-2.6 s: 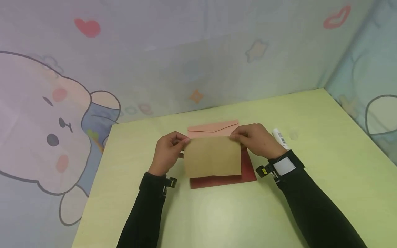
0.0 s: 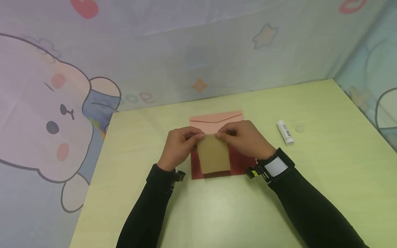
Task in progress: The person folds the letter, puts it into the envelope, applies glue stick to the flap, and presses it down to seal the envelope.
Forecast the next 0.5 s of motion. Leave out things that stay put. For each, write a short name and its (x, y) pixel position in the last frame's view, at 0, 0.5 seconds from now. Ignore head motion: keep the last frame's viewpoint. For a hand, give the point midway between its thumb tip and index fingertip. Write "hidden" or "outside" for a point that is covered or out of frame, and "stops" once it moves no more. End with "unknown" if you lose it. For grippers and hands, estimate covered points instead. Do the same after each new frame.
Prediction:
tan paper letter: (213, 154) (218, 147)
right hand: (221, 135) (225, 127)

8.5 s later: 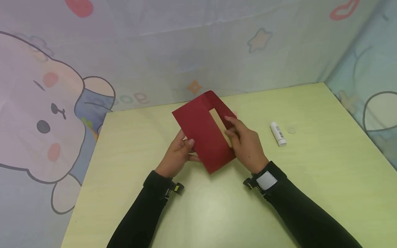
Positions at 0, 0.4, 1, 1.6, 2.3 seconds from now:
left hand: (203, 132) (205, 133) (204, 133) (202, 133) (190, 129)
right hand: (229, 127) (225, 128) (225, 133) (226, 131) (237, 127)

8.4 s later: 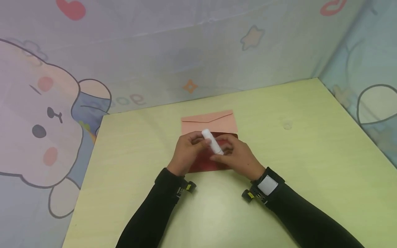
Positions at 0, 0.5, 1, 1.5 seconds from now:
white glue stick: (213, 142) (212, 143) (210, 141) (214, 134)
left hand: (216, 138) (215, 139) (213, 136) (200, 153)
right hand: (218, 147) (217, 147) (214, 144) (216, 136)

